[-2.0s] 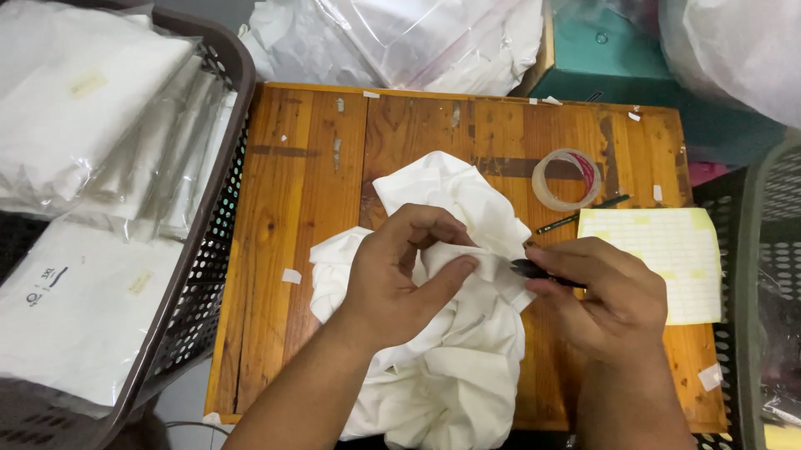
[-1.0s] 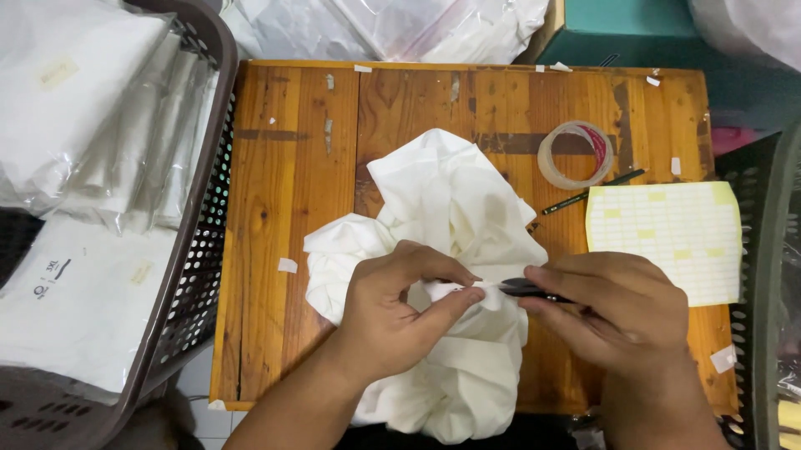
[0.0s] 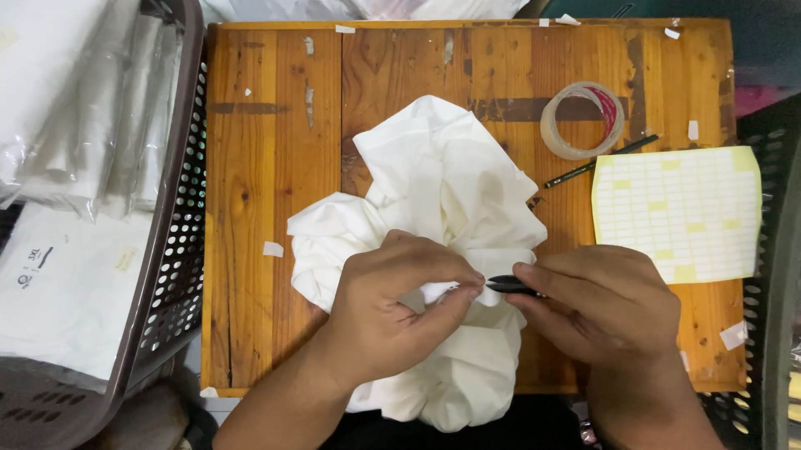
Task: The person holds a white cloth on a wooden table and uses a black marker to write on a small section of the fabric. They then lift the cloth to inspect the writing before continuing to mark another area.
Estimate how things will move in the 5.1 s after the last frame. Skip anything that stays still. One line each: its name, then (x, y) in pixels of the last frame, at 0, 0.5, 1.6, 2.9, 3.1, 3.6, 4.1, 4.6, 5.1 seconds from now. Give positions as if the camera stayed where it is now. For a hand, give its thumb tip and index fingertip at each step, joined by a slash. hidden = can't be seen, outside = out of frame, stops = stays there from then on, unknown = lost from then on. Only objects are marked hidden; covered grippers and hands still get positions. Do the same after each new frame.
white cloth: (438, 236) (435, 236) (429, 228) stops
black marker-like tool: (518, 286) (509, 286) (509, 284) (502, 295) stops
left hand: (471, 284)/(474, 286) (481, 298)/(476, 274) (466, 293)/(480, 223) (467, 302)/(467, 213) stops
right hand: (511, 295)/(525, 270) (498, 297)/(514, 270) (499, 295)/(518, 270) (496, 302)/(514, 286) stops

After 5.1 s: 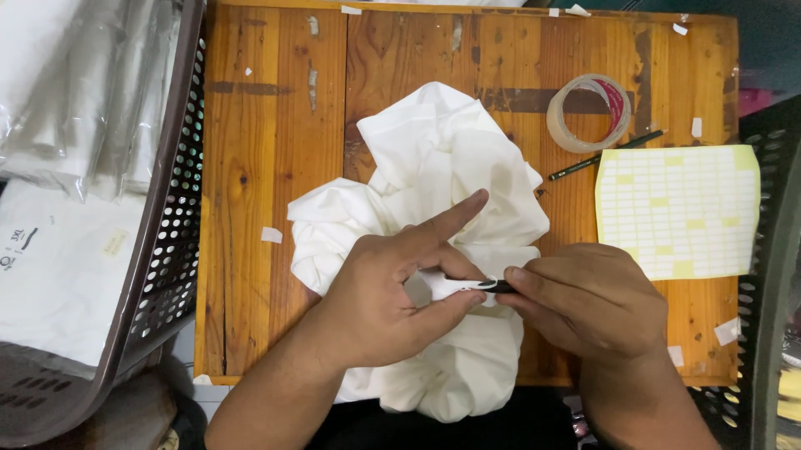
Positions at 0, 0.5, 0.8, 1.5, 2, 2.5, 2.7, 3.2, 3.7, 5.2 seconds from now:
white cloth: (436, 211) (434, 212) (432, 215) (436, 206) (439, 208) (439, 227) (440, 227) (438, 226) (440, 229) (441, 231)
left hand: (480, 295)/(478, 197) (480, 295)/(479, 198) (481, 295)/(481, 206) (477, 287)/(489, 223) (476, 285)/(474, 235) (475, 293)/(461, 244) (476, 294)/(465, 229) (474, 289)/(468, 218) (478, 291)/(477, 219) (480, 293)/(479, 216)

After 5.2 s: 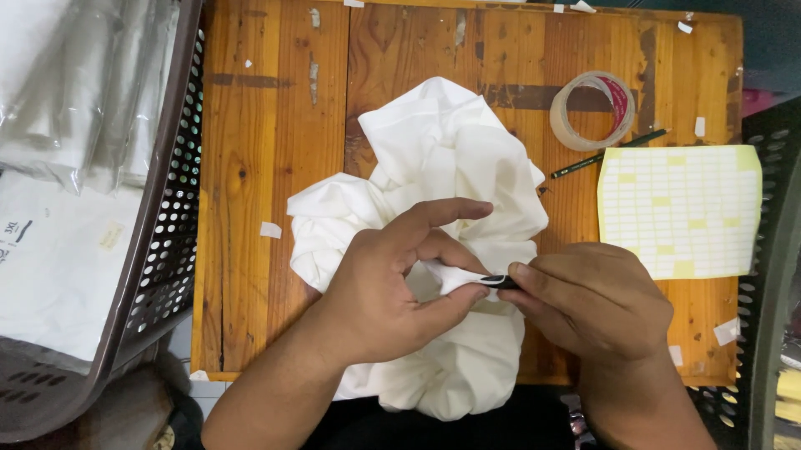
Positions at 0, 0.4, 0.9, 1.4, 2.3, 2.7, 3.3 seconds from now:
black marker-like tool: (509, 283) (510, 282) (509, 284) (509, 283) (505, 285) (501, 285) (530, 272)
right hand: (503, 290)/(524, 274) (504, 290)/(523, 273) (503, 291)/(523, 275) (501, 292)/(521, 271) (498, 293)/(518, 275) (496, 293)/(514, 275) (519, 282)/(541, 256)

